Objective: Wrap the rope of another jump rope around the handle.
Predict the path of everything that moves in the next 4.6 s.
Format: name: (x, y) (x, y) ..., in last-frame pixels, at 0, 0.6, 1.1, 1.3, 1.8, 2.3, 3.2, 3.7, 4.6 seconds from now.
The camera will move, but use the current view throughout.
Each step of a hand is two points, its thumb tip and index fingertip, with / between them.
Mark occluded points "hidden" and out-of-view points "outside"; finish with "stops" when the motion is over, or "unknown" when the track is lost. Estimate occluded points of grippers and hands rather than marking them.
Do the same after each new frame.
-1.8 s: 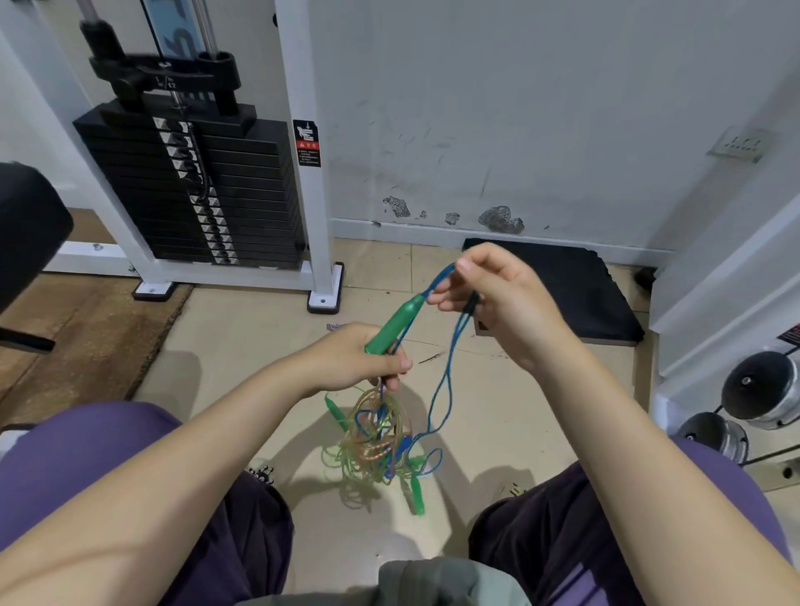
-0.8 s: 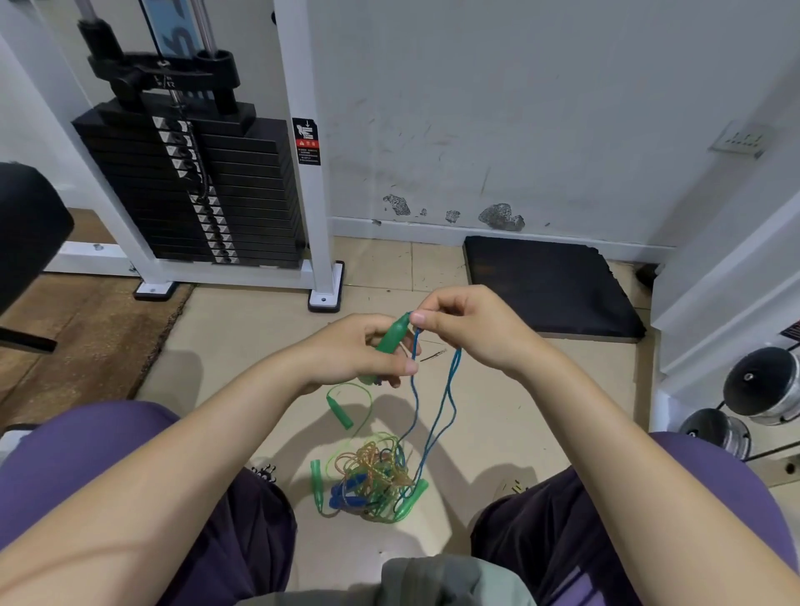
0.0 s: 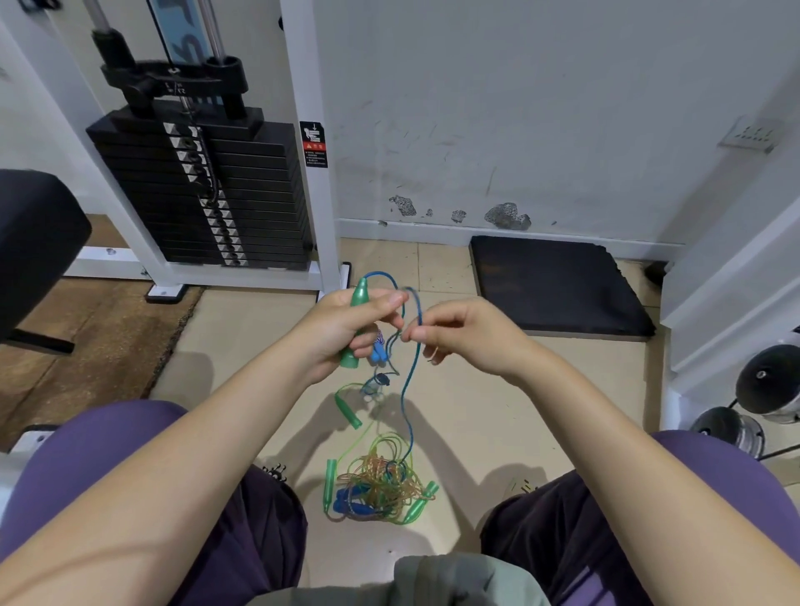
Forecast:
blue jump rope with green handles: (361, 306) (370, 310) (386, 322) (370, 307) (386, 327) (383, 324) (391, 340) (401, 336) (347, 312)
tangled bunch of jump ropes: (375, 485) (375, 485) (375, 485) (375, 485) (375, 485) (376, 458) (389, 417) (410, 387) (422, 348)
left hand: (401, 298)/(409, 302) (412, 310)/(406, 316) (419, 343)/(409, 346) (413, 316)/(403, 320) (415, 346)/(406, 351) (420, 350)/(418, 336) (418, 369)/(420, 352) (435, 354)/(436, 344) (383, 329)/(362, 331)
right hand: (415, 332)/(412, 338) (413, 364)/(406, 357) (435, 296)/(430, 292) (413, 359)/(409, 350) (435, 300)/(426, 291) (422, 322)/(413, 325) (434, 301)/(430, 306) (444, 282)/(435, 287) (462, 296)/(464, 293)

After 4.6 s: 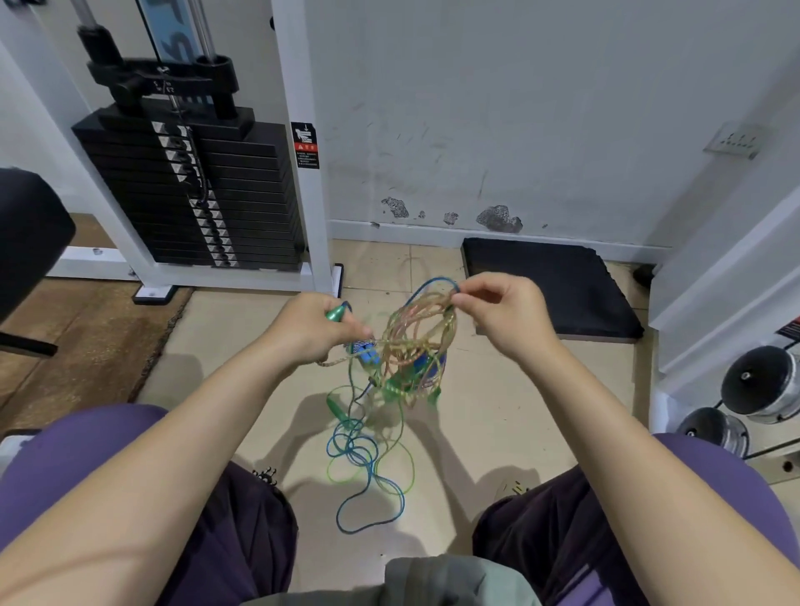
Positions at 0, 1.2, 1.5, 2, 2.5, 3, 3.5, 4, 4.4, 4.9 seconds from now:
blue jump rope with green handles: (338, 314) (348, 327) (367, 325) (348, 317) (353, 314) (353, 308) (359, 312) (325, 307) (343, 309) (359, 329)
tangled bunch of jump ropes: (412, 350) (399, 361) (374, 386) (401, 356) (379, 393) (378, 371) (394, 380) (391, 352) (412, 368) (397, 371)
left hand: (374, 331)/(353, 333) (383, 354)/(349, 348) (409, 352)/(406, 317) (392, 313)/(347, 341) (386, 312)/(373, 332) (382, 303)/(374, 325) (394, 312)/(386, 336) (353, 296)/(348, 324) (389, 320)/(372, 316) (396, 345)/(381, 350)
right hand: (453, 298)/(455, 296) (458, 283)/(455, 287) (418, 301)/(419, 307) (506, 270)/(502, 269) (453, 307)/(441, 290) (415, 352)/(428, 352) (406, 354)/(415, 336) (441, 327)/(456, 323) (419, 335)/(430, 335) (436, 315)/(444, 316)

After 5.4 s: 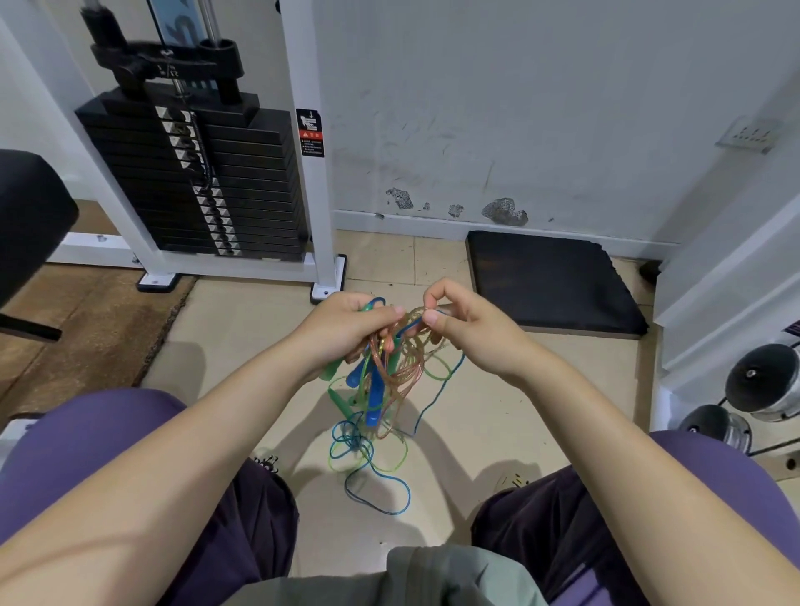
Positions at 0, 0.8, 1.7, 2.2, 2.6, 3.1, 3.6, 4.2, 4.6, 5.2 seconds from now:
blue jump rope with green handles: (366, 309) (370, 321) (371, 313) (366, 311) (367, 309) (380, 330) (375, 326) (407, 329) (407, 321) (397, 312)
tangled bunch of jump ropes: (392, 362) (393, 361) (397, 364) (389, 369) (394, 365) (397, 372) (385, 382) (389, 375) (390, 373) (386, 365)
left hand: (401, 308)/(384, 330) (407, 341)/(401, 333) (397, 316)/(393, 313) (397, 311)/(395, 313) (404, 318)/(403, 314) (400, 344)/(409, 331) (409, 347)/(413, 325) (402, 348)/(402, 328) (405, 343)/(400, 323) (389, 326)/(397, 303)
right hand: (425, 316)/(429, 315) (420, 316)/(425, 320) (426, 314)/(431, 317) (429, 331)/(423, 325) (425, 306)/(429, 308) (426, 319)/(427, 318) (414, 327)/(438, 319) (423, 324)/(429, 320) (423, 309)/(430, 305) (438, 299)/(437, 291)

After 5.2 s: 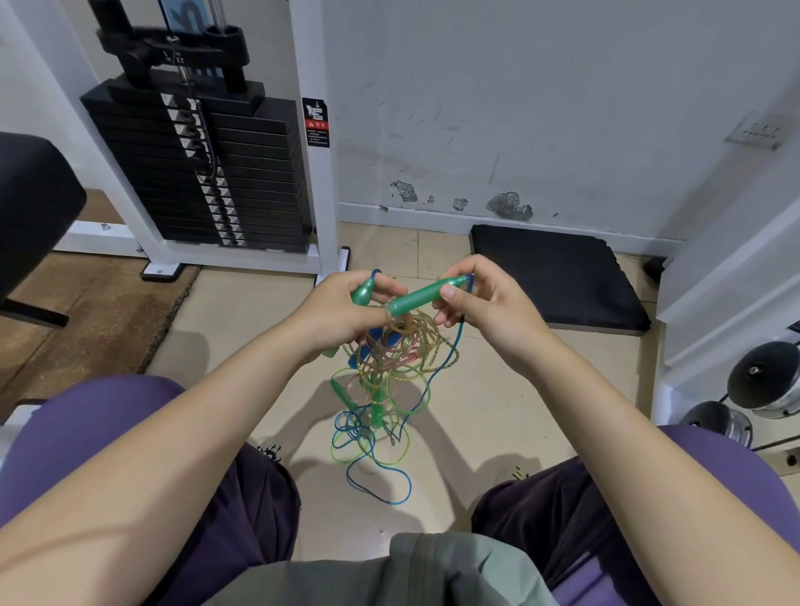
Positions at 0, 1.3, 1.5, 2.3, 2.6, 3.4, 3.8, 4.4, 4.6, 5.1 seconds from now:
blue jump rope with green handles: (402, 302) (394, 329) (394, 330) (375, 305) (391, 324) (406, 320) (408, 314) (400, 338) (415, 352) (419, 327)
tangled bunch of jump ropes: (394, 352) (381, 427) stops
left hand: (395, 316)/(403, 293) (421, 356)/(415, 347) (415, 357)/(410, 349) (389, 318)/(376, 320) (408, 345)/(389, 344) (423, 342)/(409, 345) (423, 327)/(402, 346) (410, 360)/(382, 360) (434, 358)/(395, 371) (420, 327)/(407, 328)
right hand: (444, 290)/(443, 282) (410, 338)/(423, 323) (409, 343)/(428, 320) (474, 246)/(465, 248) (440, 280)/(448, 264) (427, 291)/(437, 311) (432, 282)/(438, 309) (419, 324)/(418, 320) (411, 335)/(408, 330) (419, 311)/(422, 310)

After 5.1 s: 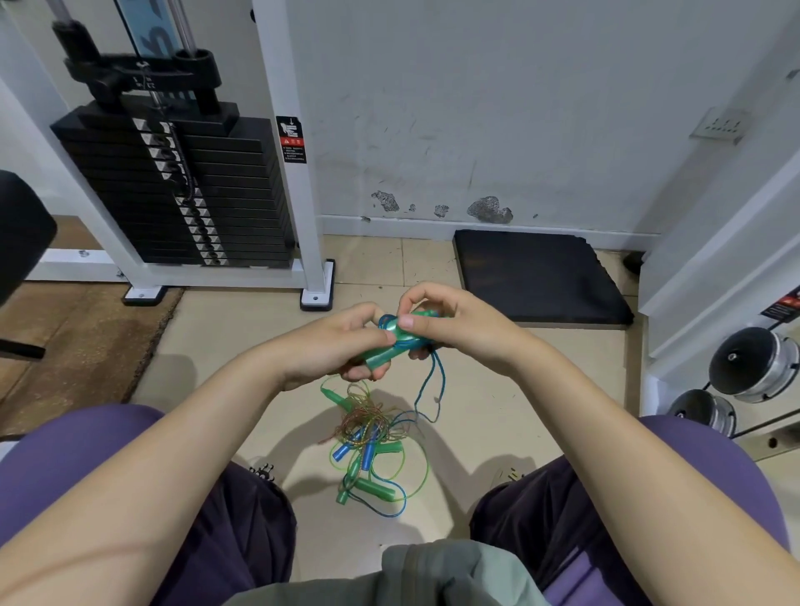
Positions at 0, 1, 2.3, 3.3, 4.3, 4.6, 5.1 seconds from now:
blue jump rope with green handles: (400, 337) (398, 308) (414, 349) (319, 249) (407, 329) (377, 268) (393, 322)
left hand: (401, 337)/(389, 338) (393, 304)/(402, 318) (412, 349)/(400, 356) (318, 249)/(316, 265) (395, 338)/(398, 327) (370, 271)/(374, 271) (390, 312)/(369, 331)
right hand: (399, 322)/(402, 320) (401, 327)/(393, 301) (405, 328)/(430, 315) (389, 333)/(409, 331) (407, 288)/(415, 308) (392, 296)/(377, 293) (400, 296)/(408, 307)

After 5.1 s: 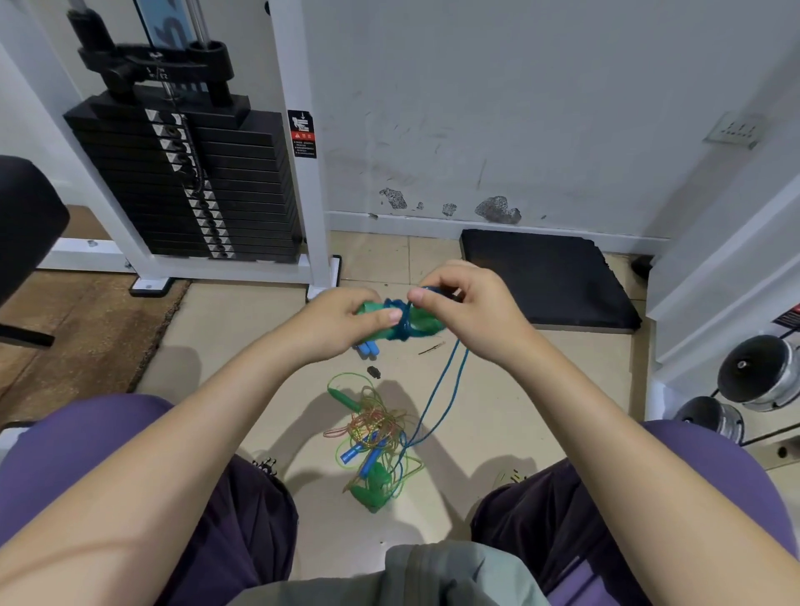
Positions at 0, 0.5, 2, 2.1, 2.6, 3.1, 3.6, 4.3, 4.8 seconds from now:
blue jump rope with green handles: (402, 320) (416, 335) (408, 350) (408, 353) (394, 295) (371, 263) (402, 351) (400, 318) (355, 281)
left hand: (399, 310)/(377, 328) (408, 332)/(402, 346) (425, 338)/(398, 376) (426, 342)/(404, 385) (414, 304)/(399, 336) (375, 256)/(372, 307) (419, 365)/(373, 380) (421, 328)/(390, 349) (376, 280)/(353, 317)
right hand: (410, 294)/(418, 305) (409, 297)/(424, 316) (399, 305)/(426, 333) (396, 311)/(421, 336) (422, 267)/(386, 307) (402, 312)/(395, 301) (407, 301)/(425, 317) (402, 288)/(403, 311) (387, 323)/(389, 333)

